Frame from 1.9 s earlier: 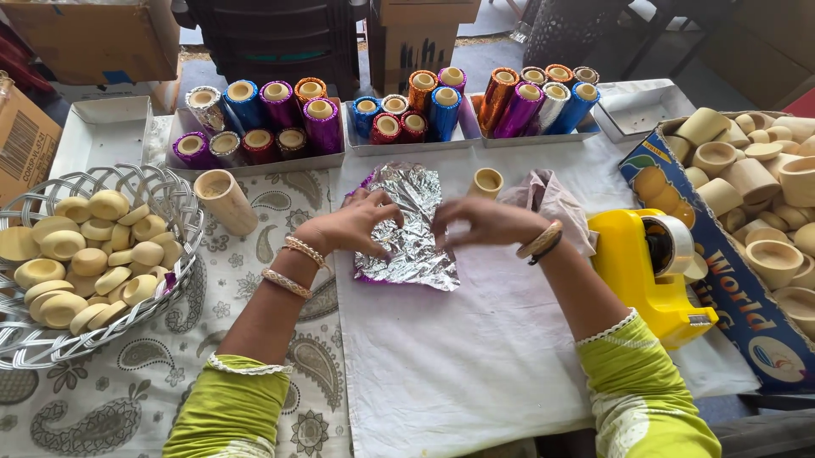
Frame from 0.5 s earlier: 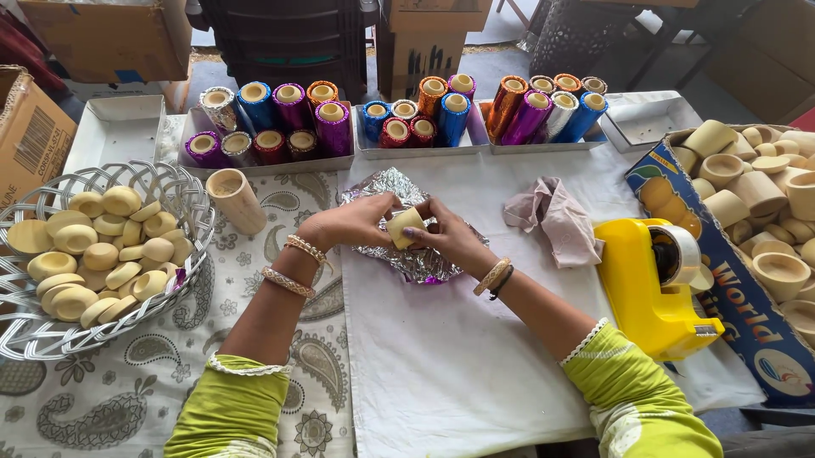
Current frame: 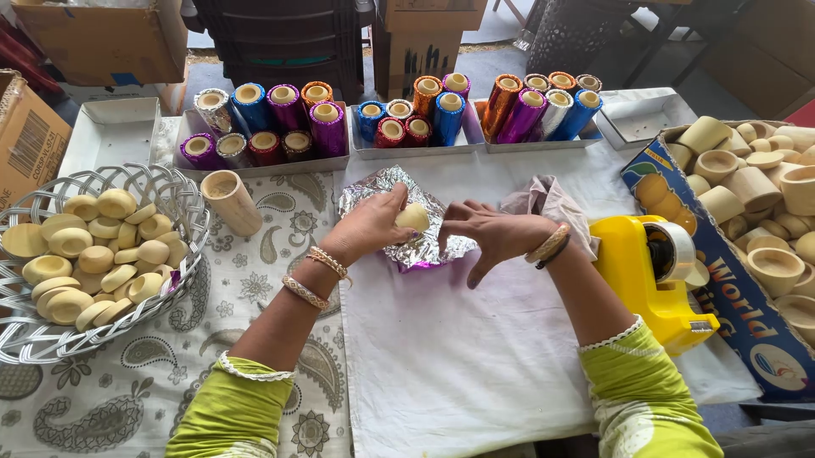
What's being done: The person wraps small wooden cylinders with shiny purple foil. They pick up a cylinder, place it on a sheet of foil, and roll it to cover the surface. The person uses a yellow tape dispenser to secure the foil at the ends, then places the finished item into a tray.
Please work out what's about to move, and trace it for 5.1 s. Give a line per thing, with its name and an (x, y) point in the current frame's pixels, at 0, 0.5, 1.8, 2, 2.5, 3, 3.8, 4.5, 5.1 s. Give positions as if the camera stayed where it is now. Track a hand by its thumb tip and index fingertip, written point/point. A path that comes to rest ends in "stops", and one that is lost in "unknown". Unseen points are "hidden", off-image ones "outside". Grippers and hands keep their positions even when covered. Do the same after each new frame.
left hand: (415, 234)/(401, 204) (415, 234)/(401, 207) (400, 222)/(392, 219) (399, 221)/(395, 215) (398, 222)/(396, 216) (401, 218)/(398, 211) (401, 216)/(396, 201) (434, 248)/(422, 225) (426, 248)/(421, 212)
right hand: (469, 290)/(441, 250) (468, 289)/(443, 250) (427, 209)/(428, 199) (440, 202)/(430, 197) (446, 229)/(430, 198) (419, 237)/(412, 219) (415, 216)/(424, 216) (416, 210)/(426, 209) (424, 203)/(430, 199)

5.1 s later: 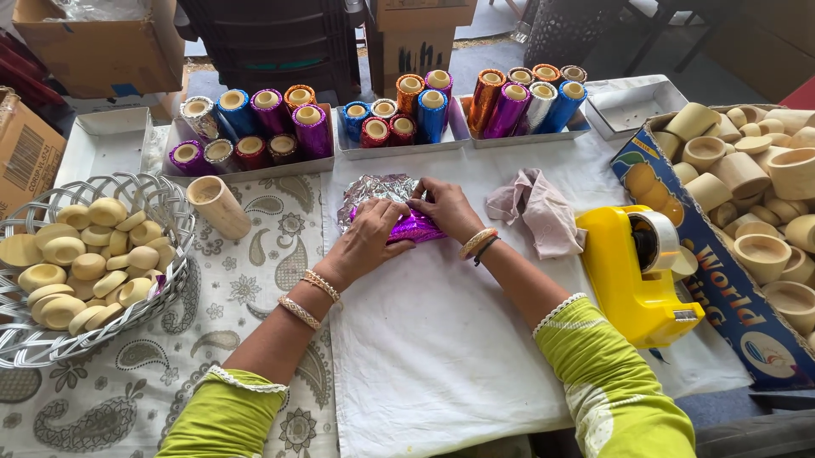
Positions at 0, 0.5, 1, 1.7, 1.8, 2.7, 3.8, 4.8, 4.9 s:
left hand: (412, 244)/(405, 209) (412, 245)/(404, 211) (406, 247)/(401, 211) (399, 250)/(410, 213) (398, 251)/(409, 213) (397, 243)/(389, 212) stops
right hand: (410, 200)/(417, 196) (434, 178)/(444, 174) (413, 235)/(410, 210) (424, 190)/(419, 165) (424, 189)/(419, 165) (451, 252)/(450, 223) (681, 295)/(681, 294) (696, 317)/(703, 316) (694, 322)/(700, 320)

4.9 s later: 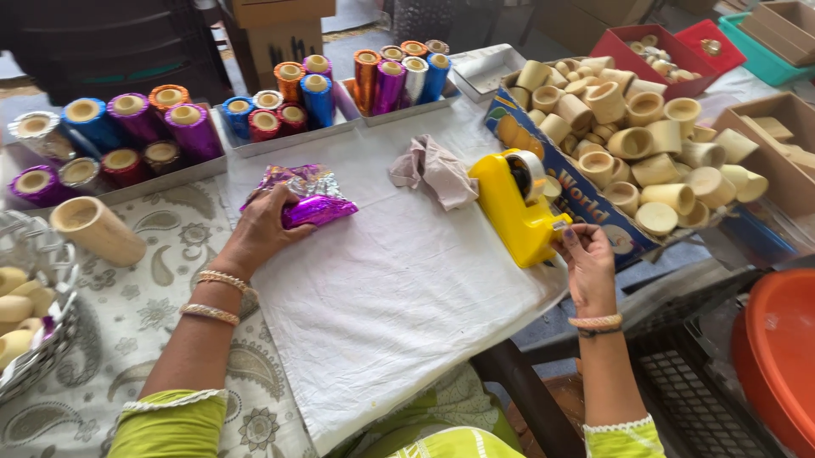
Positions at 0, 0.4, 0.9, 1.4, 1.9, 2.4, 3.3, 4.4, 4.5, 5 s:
yellow tape dispenser: (518, 207) (518, 207) (518, 207) (503, 198) (490, 196) (490, 196) (490, 196) (516, 199) (515, 200) (519, 208)
left hand: (313, 228)/(294, 201) (314, 231)/(293, 203) (316, 235)/(297, 207) (320, 236)/(300, 208) (321, 239)/(303, 207) (322, 238)/(304, 207) (322, 240)/(310, 211) (325, 239)/(309, 210) (326, 239)/(310, 209) (322, 238)/(301, 190)
right hand: (570, 231)/(574, 229) (570, 234)/(571, 232) (568, 238)/(571, 236) (494, 232)/(499, 225) (332, 174)/(332, 171) (314, 190)/(316, 192) (321, 206)/(315, 197) (505, 247)/(502, 247) (502, 246)/(499, 246) (330, 233)/(308, 196)

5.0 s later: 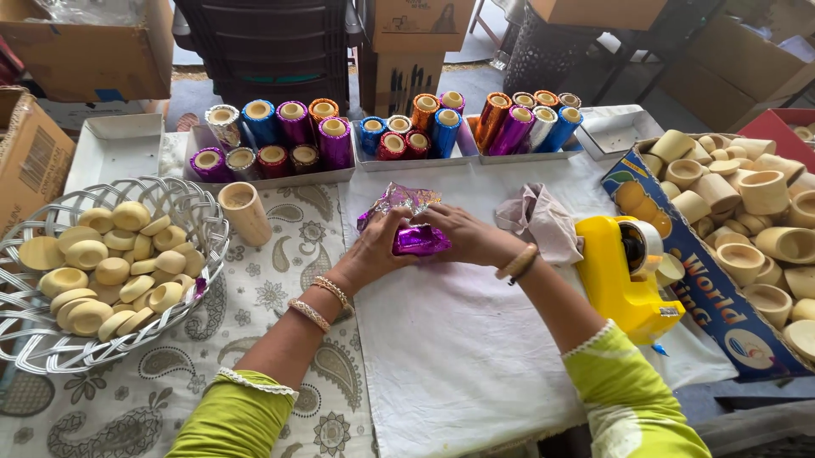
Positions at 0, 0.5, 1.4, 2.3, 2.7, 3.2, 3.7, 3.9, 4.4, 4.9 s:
purple and silver foil sheet: (407, 224) (405, 221) (404, 225) (415, 225) (419, 224) (428, 224) (423, 222) (428, 222) stops
left hand: (417, 262)/(410, 215) (416, 263)/(410, 210) (393, 217)/(392, 204) (414, 208)/(409, 198) (404, 210)/(412, 194) (426, 227)/(450, 202) (405, 219)/(418, 214) (412, 226)/(434, 217) (406, 227)/(419, 199) (407, 227)/(421, 201)
right hand: (428, 261)/(417, 222) (425, 258)/(420, 219) (425, 252)/(416, 221) (424, 247)/(421, 211) (424, 245)/(425, 214) (419, 242)/(425, 213) (420, 245)/(423, 214) (419, 242)/(423, 214) (430, 219)/(434, 208) (442, 210)/(436, 205)

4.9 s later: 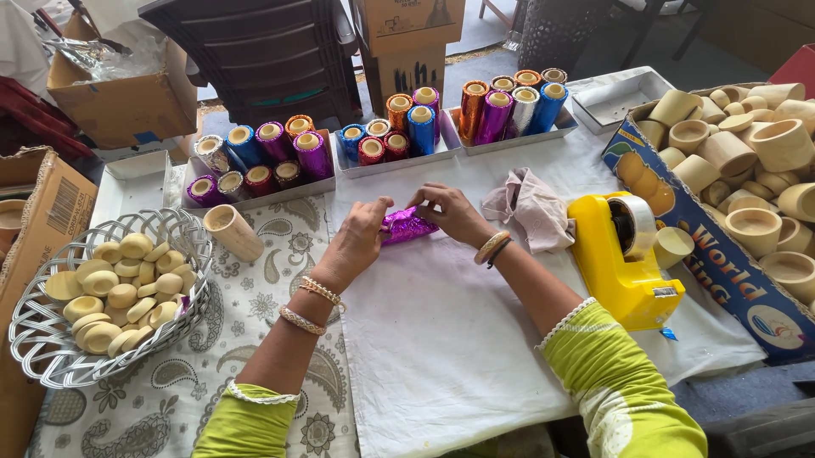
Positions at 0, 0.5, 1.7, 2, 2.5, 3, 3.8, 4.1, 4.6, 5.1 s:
purple and silver foil sheet: (405, 225) (406, 223) (379, 226) (386, 226) (388, 221) (394, 208) (394, 212) (388, 218) (384, 220) (394, 212)
left hand: (382, 229)/(391, 202) (388, 226)/(394, 219) (374, 242)/(371, 212) (385, 236)/(383, 215) (388, 230)/(382, 214) (382, 224)/(372, 210) (384, 227)/(378, 214) (365, 230)/(370, 226) (351, 215)/(349, 221) (389, 221)/(389, 205)
right hand: (418, 208)/(411, 204) (431, 228)/(436, 218) (406, 226)/(389, 215) (403, 231)/(388, 216) (409, 228)/(397, 220) (411, 234)/(402, 227) (412, 229)/(396, 217) (406, 230)/(396, 219) (410, 230)/(395, 219) (407, 240)/(397, 222)

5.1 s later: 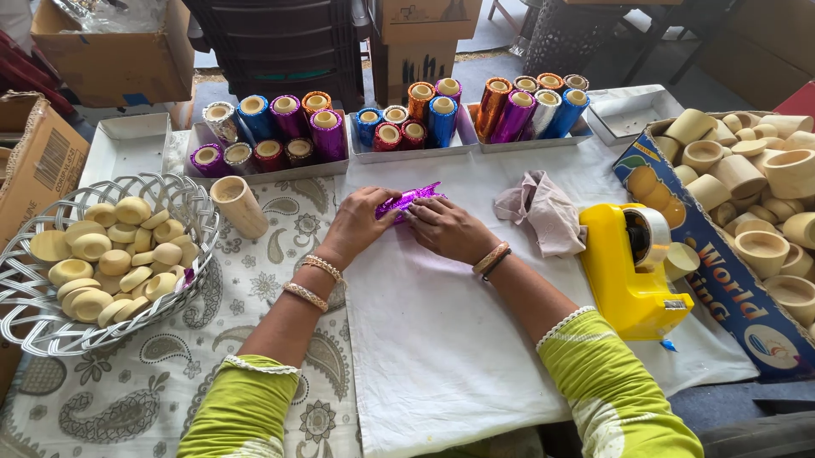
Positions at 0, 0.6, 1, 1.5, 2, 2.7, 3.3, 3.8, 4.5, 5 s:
right hand: (414, 233)/(407, 213) (440, 196)/(433, 182) (442, 192)/(437, 187) (436, 194)/(445, 178) (486, 172)/(495, 155) (680, 287)/(678, 284) (691, 292)/(688, 288) (692, 312)/(706, 306) (676, 322)/(681, 320) (697, 321)/(696, 321)

